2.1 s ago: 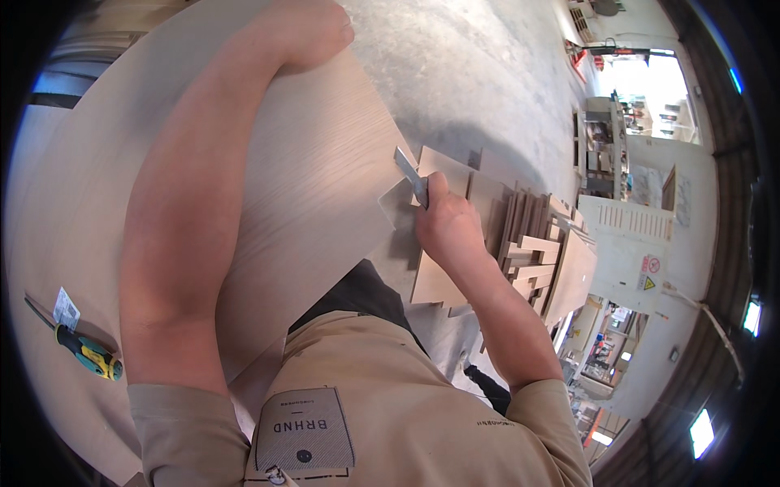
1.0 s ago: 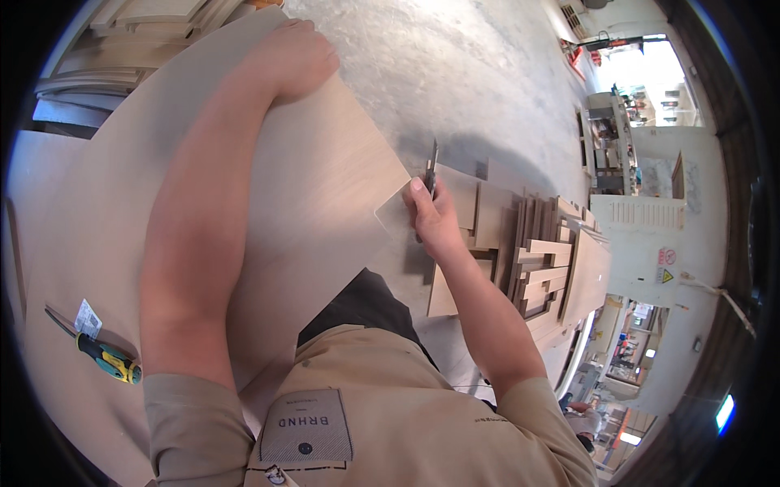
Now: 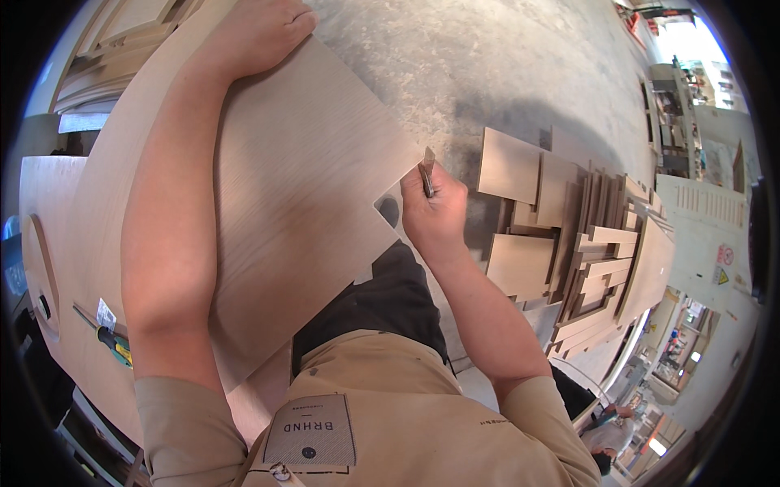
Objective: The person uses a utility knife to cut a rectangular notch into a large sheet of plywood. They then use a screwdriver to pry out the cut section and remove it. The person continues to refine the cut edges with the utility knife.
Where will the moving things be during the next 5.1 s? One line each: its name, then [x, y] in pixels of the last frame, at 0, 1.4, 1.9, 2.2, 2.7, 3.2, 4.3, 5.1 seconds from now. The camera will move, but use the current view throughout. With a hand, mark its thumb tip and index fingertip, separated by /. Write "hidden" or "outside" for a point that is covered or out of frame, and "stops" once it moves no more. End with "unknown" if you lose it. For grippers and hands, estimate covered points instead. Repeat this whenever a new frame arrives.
utility knife: [428, 180] [417, 208] [413, 205] [458, 211] [449, 192] [441, 227] [442, 208] [446, 194]
left hand: [299, 23]/[281, 35] [305, 20]/[283, 33] [306, 18]/[284, 30] [305, 19]/[285, 30] [300, 25]/[279, 37] [306, 21]/[289, 34] [307, 18]/[291, 32] [313, 21]/[297, 32]
right hand: [400, 169]/[403, 179] [404, 220]/[407, 216] [415, 214]/[416, 207] [447, 212]/[446, 208] [413, 205]/[442, 204] [400, 227]/[396, 227] [424, 214]/[422, 208] [456, 199]/[444, 190]

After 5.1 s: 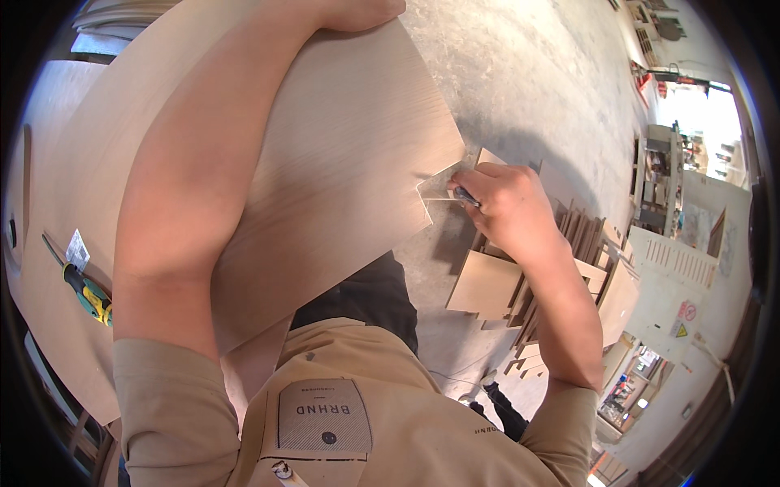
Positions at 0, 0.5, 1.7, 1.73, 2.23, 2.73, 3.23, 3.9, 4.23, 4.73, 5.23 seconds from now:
utility knife: [463, 196] [457, 251] [92, 197] stops
green and yellow screwdriver: [77, 280] [77, 280] [51, 311] [39, 307] [423, 213] [410, 196] [393, 217] [427, 222] [441, 224] [453, 203] [463, 183]
left hand: [381, 5]/[359, 10] [396, 30]/[383, 33] [341, 98]/[344, 64] [337, 101]/[340, 65] [400, 216]/[439, 123] [401, 187]/[421, 129] [425, 191]/[419, 100] [453, 74]/[399, 87] [442, 70]/[401, 82] [443, 66]/[398, 75] [449, 65]/[397, 76]
right hand: [467, 203]/[460, 192] [458, 241]/[451, 232] [95, 301]/[73, 272] [93, 300]/[66, 269] [395, 206]/[412, 206] [387, 193]/[393, 193] [374, 223]/[376, 214] [427, 180]/[433, 180] [434, 209]/[445, 214] [443, 199]/[454, 204] [460, 181]/[467, 186]

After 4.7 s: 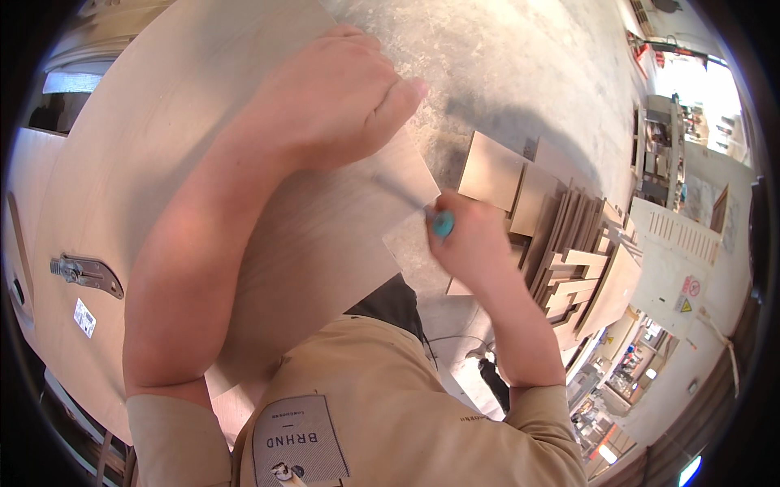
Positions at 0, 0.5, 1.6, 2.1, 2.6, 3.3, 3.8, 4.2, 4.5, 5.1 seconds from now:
green and yellow screwdriver: [438, 220] [446, 200] [426, 219] [421, 220] [412, 217] [430, 201] [430, 196] [396, 218] [377, 236] [462, 213]
left hand: [410, 86]/[360, 101] [417, 85]/[359, 102] [437, 88]/[355, 112] [436, 85]/[358, 108] [413, 80]/[365, 100] [425, 95]/[358, 107] [423, 92]/[364, 104] [404, 82]/[357, 95] [394, 97]/[355, 102] [408, 80]/[364, 99]
right hand: [427, 215]/[439, 220] [443, 198]/[451, 202] [431, 220]/[437, 220] [419, 207]/[426, 210] [406, 202]/[413, 208] [438, 220]/[443, 212] [436, 216]/[441, 208] [382, 214]/[389, 221] [369, 230]/[374, 230] [434, 213]/[444, 220]

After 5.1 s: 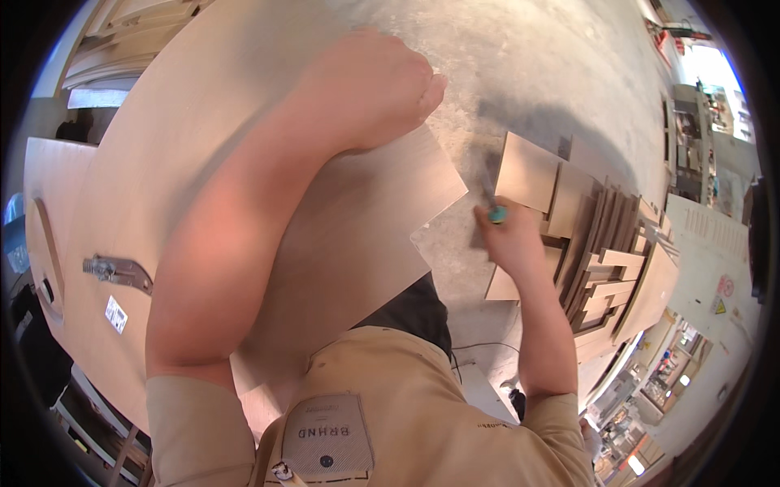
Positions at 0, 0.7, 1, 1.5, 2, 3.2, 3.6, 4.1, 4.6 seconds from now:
green and yellow screwdriver: [495, 213] [462, 232] [445, 229] [425, 246] [427, 244] [446, 264] [430, 241] [427, 255] [428, 259]
left hand: [429, 80]/[388, 102] [414, 71]/[380, 86] [423, 94]/[393, 109] [413, 109]/[382, 127] [419, 102]/[385, 115] [430, 98]/[391, 108] [409, 103]/[377, 110] [412, 100]/[373, 108] [418, 92]/[378, 105]
right hand: [467, 214]/[478, 221] [457, 233]/[467, 232] [424, 235]/[423, 227] [412, 247]/[400, 239] [430, 257]/[423, 252] [440, 266]/[442, 262] [425, 244]/[430, 242] [420, 260]/[416, 254] [418, 259]/[425, 258]

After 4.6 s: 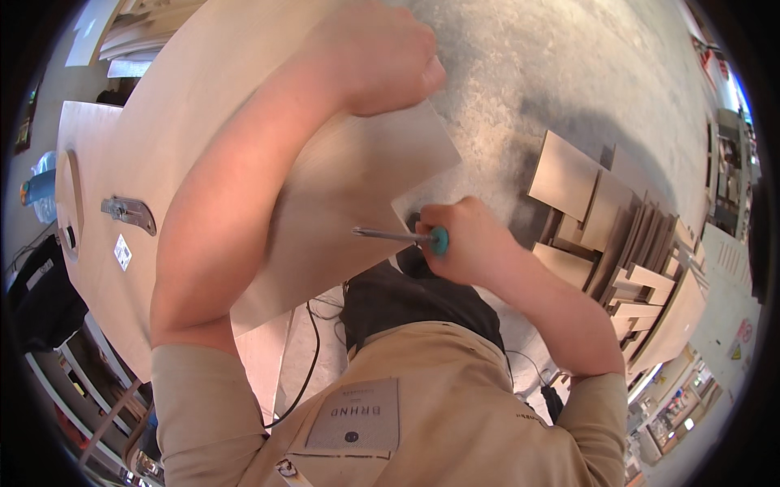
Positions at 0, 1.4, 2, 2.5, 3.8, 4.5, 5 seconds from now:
green and yellow screwdriver: [434, 240] [421, 219] [423, 220] [426, 231] [450, 210] [445, 216] [434, 205]
left hand: [424, 58]/[385, 72] [385, 240]/[344, 264] [367, 225]/[313, 248] [363, 258]/[326, 258] [299, 96]/[332, 130] [298, 68]/[357, 118] [367, 83]/[386, 95]
right hand: [424, 238]/[431, 238] [351, 265]/[397, 201] [360, 259]/[412, 209] [361, 262]/[419, 220] [400, 233]/[433, 215] [407, 215]/[394, 217] [413, 207]/[427, 207]

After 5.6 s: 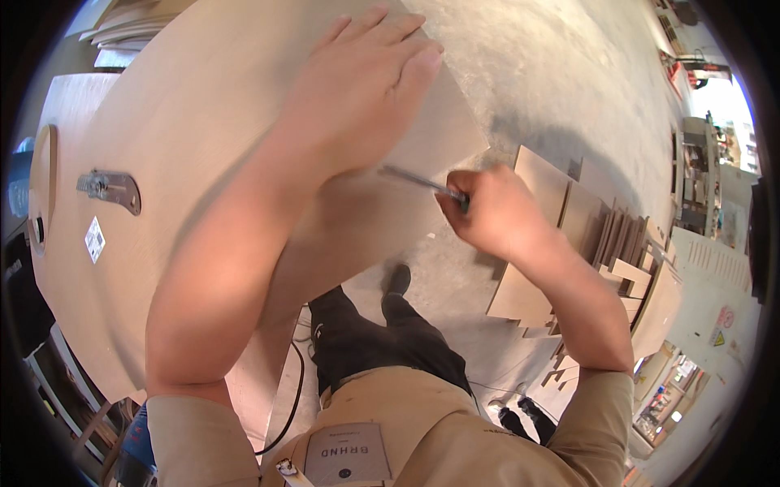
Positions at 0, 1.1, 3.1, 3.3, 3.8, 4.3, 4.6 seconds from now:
green and yellow screwdriver: [458, 197] [470, 191] [418, 191] [449, 169] [469, 164] [459, 186] [459, 196]
left hand: [417, 56]/[418, 45] [414, 37]/[426, 47] [424, 34]/[417, 41] [430, 31]/[421, 40] [423, 3]/[426, 38] [425, 2]/[428, 37] [431, 3]/[428, 38]
right hand: [449, 202]/[458, 204] [491, 188]/[490, 189] [424, 176]/[432, 170] [433, 180]/[441, 172] [483, 194]/[479, 175] [476, 199]/[476, 186] [465, 194]/[471, 192]

